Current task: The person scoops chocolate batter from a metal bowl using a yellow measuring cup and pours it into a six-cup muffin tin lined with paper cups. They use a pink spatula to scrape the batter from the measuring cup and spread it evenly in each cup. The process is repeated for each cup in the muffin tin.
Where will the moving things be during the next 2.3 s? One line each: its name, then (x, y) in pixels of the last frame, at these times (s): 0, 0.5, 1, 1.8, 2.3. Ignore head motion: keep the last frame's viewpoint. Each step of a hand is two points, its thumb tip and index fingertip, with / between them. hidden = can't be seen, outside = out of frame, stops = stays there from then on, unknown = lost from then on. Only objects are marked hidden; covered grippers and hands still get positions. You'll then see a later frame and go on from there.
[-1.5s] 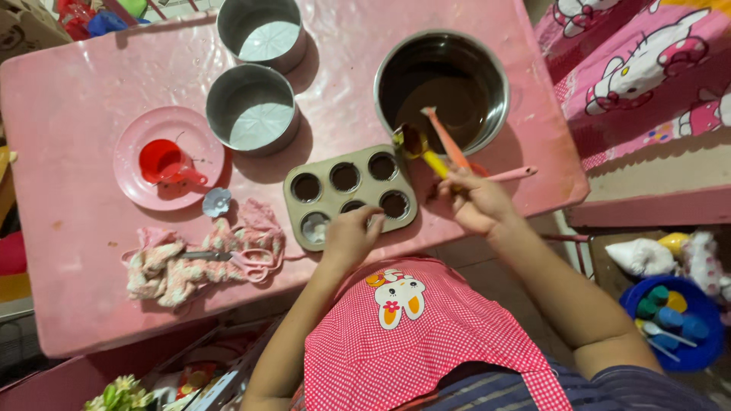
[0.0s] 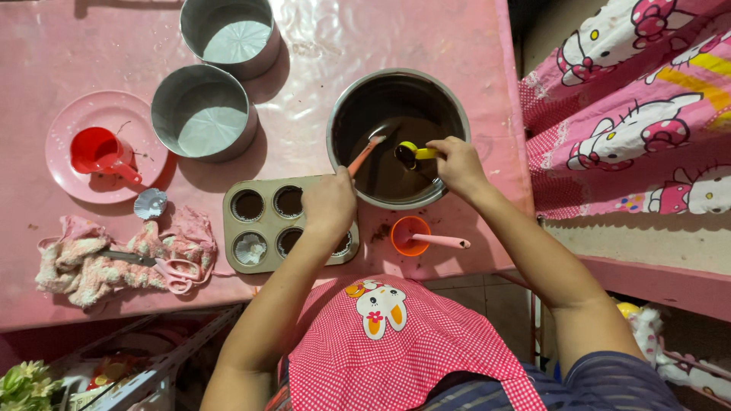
yellow measuring cup: (416, 153) (398, 164) (400, 147) (432, 113) (431, 112)
pink-orange spatula: (363, 156) (357, 156) (351, 169) (366, 178) (380, 187)
left hand: (350, 183)/(341, 177) (334, 187)/(331, 197) (329, 206)/(328, 199) (338, 226)/(337, 210) (347, 228)/(346, 213)
right hand: (437, 155)/(426, 145) (417, 155)/(408, 152) (425, 143)/(418, 137) (459, 119)/(455, 109) (459, 119)/(455, 109)

